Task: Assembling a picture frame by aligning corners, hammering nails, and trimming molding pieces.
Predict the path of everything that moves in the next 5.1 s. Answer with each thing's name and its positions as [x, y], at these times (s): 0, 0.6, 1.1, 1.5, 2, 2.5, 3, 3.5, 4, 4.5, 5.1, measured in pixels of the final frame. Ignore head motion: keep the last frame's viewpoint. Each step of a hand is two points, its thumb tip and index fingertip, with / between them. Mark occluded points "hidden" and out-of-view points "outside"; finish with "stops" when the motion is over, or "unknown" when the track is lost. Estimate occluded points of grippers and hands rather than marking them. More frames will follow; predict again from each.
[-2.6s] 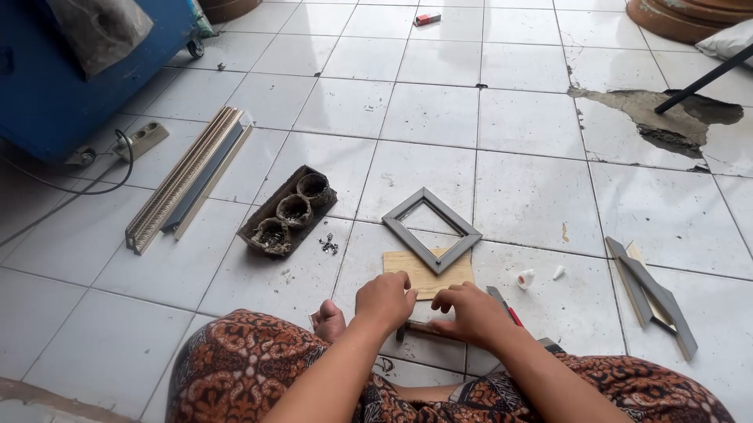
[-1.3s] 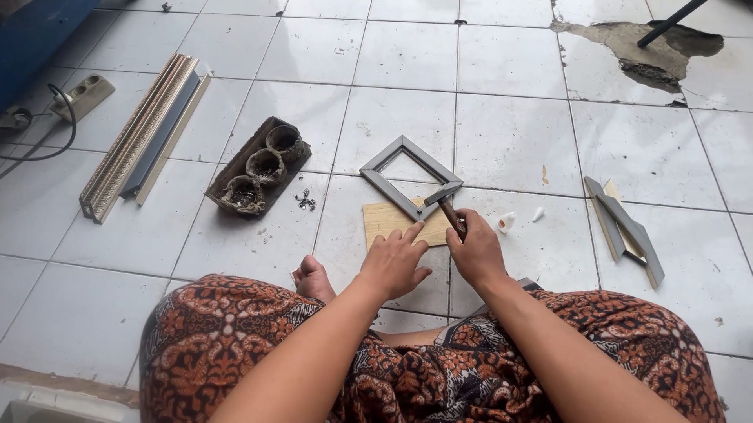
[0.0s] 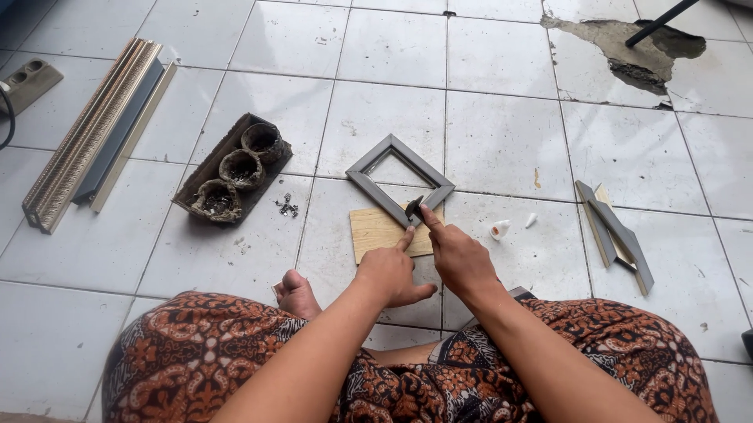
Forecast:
wooden-handled hammer: [422, 219] [432, 212] [431, 213] [436, 216] [331, 255] [331, 266] stops
left hand: [434, 287]/[405, 273] [434, 285]/[408, 270] [434, 284]/[406, 270] [432, 283]/[412, 264] [380, 178]/[379, 188] [352, 140]/[355, 158] [381, 174]/[380, 179] [409, 256]/[407, 228] [408, 278]/[408, 241] [413, 273]/[410, 237] [407, 278]/[405, 235]
right hand: [436, 234]/[422, 207] [438, 229]/[430, 195] [438, 231]/[430, 198] [443, 237]/[437, 207] [343, 241]/[350, 247] [276, 202]/[274, 201] [378, 217]/[380, 213] [436, 237]/[436, 230] [442, 219]/[439, 214] [421, 222]/[419, 218] [417, 225]/[416, 220]

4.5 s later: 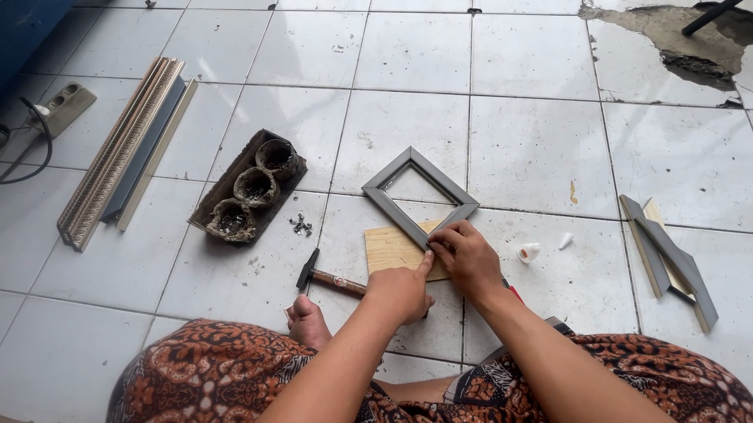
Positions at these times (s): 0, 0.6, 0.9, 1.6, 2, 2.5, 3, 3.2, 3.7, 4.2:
left hand: [428, 297]/[425, 257] [422, 304]/[419, 256] [404, 317]/[396, 281] [422, 306]/[417, 285] [437, 313]/[424, 283] [439, 319]/[427, 285] [442, 317]/[427, 290] [441, 318]/[428, 290] [442, 318]/[427, 291] [435, 316]/[422, 292]
right hand: [436, 245]/[433, 240] [431, 248]/[430, 242] [430, 248]/[430, 236] [429, 245]/[429, 238] [428, 238]/[427, 233] [427, 240]/[421, 230] [427, 246]/[424, 227] stops

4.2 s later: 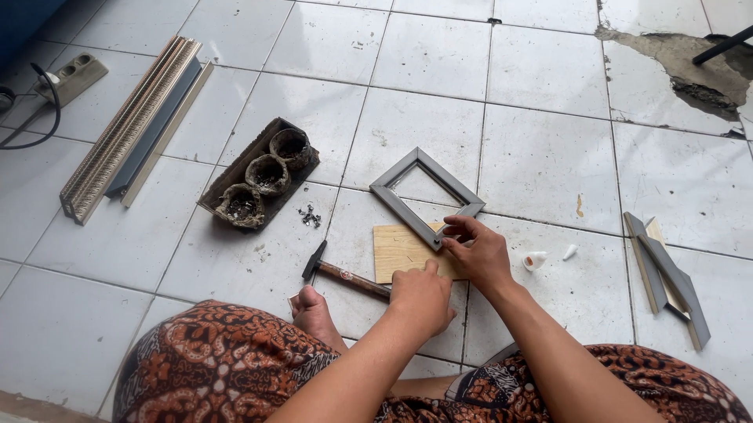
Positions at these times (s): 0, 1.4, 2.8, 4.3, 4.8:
gray picture frame: [427, 197] [427, 197] [427, 197] [431, 199] [442, 193]
wooden-handled hammer: [353, 280] [465, 250] [448, 247] [437, 299] [437, 299]
left hand: [446, 311]/[433, 287] [445, 303]/[426, 274] [448, 309]/[425, 294] [430, 256]/[438, 228] [454, 243]/[452, 227]
right hand: [441, 240]/[445, 221] [475, 274]/[475, 260] [463, 271]/[454, 241] [443, 273]/[442, 276] [468, 220]/[456, 241]

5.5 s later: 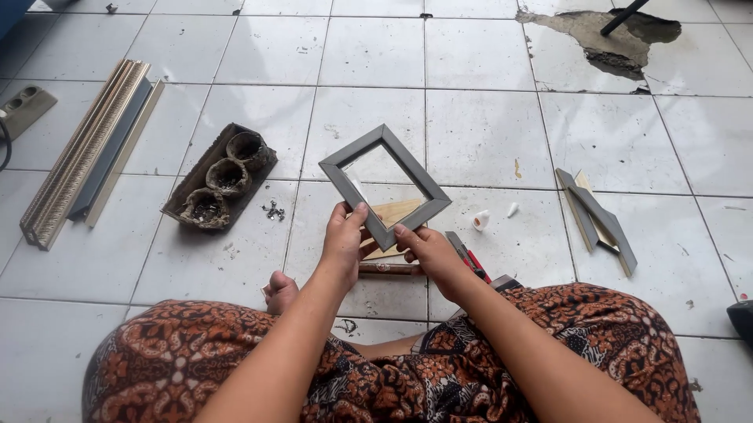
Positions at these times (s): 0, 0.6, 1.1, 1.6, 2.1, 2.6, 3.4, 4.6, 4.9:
gray picture frame: [385, 187] [384, 193] [390, 190] [390, 190] [396, 192] [403, 184] [401, 165] [427, 162] [429, 163]
left hand: [362, 203]/[366, 204] [335, 192]/[349, 201] [389, 224]/[381, 221] [370, 216]/[377, 212] [370, 218]/[376, 214] [375, 217]/[371, 211] [357, 195]/[366, 208] [373, 225]/[341, 209] [378, 217]/[349, 202]
right hand: [394, 225]/[398, 247] [431, 211]/[432, 229] [421, 217]/[422, 235] [428, 209]/[425, 211] [414, 222]/[403, 238] [422, 213]/[417, 221] [417, 196]/[397, 214] [428, 186]/[421, 192] [430, 188]/[422, 195]

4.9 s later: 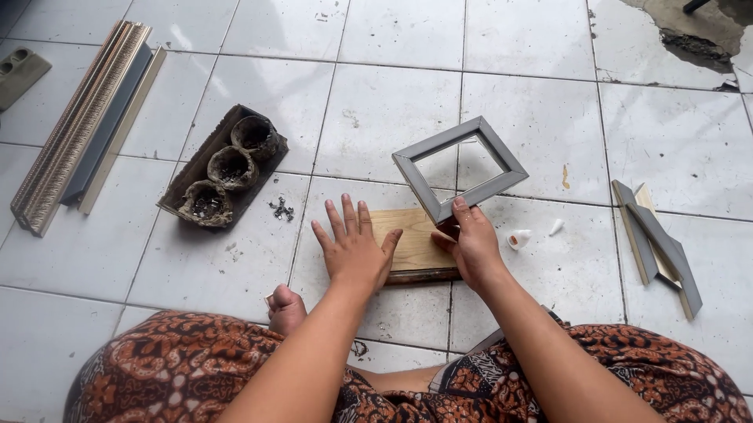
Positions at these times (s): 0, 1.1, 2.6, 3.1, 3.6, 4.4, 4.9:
gray picture frame: [460, 169] [429, 177] [418, 192] stops
wooden-handled hammer: [418, 277] [421, 297] [410, 296] stops
small plywood board: [408, 240] [386, 255] stops
left hand: [397, 230]/[364, 207] [411, 291]/[401, 251] [291, 265]/[283, 225] [254, 210]/[248, 180] [326, 247]/[332, 221] [418, 302]/[411, 286] [425, 314]/[410, 286]
right hand: [461, 200]/[449, 205] [438, 205]/[434, 223] [263, 228]/[268, 224] [235, 198]/[244, 190] [408, 208]/[421, 210] [433, 242]/[434, 228] [428, 245]/[418, 220]

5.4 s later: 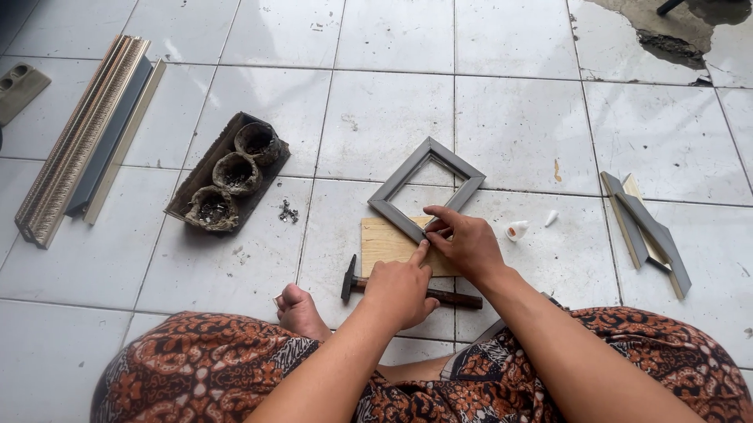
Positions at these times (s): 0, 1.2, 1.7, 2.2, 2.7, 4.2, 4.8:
wooden-handled hammer: [424, 294] [424, 294] [424, 294] [424, 294] [424, 294] [453, 284] [455, 233]
small metal nail: [426, 231] [420, 227] [419, 227] [418, 229] [410, 231] stops
left hand: [433, 302]/[418, 273] [429, 306]/[413, 274] [428, 307]/[413, 275] [429, 307]/[412, 275] [424, 297]/[413, 271] [434, 261]/[413, 266] [416, 299]/[398, 279]
right hand: [431, 236]/[427, 209] [427, 229]/[428, 226] [427, 230]/[426, 224] [427, 232]/[424, 226] [439, 232]/[442, 231] [475, 303]/[464, 298] [444, 267]/[440, 258]

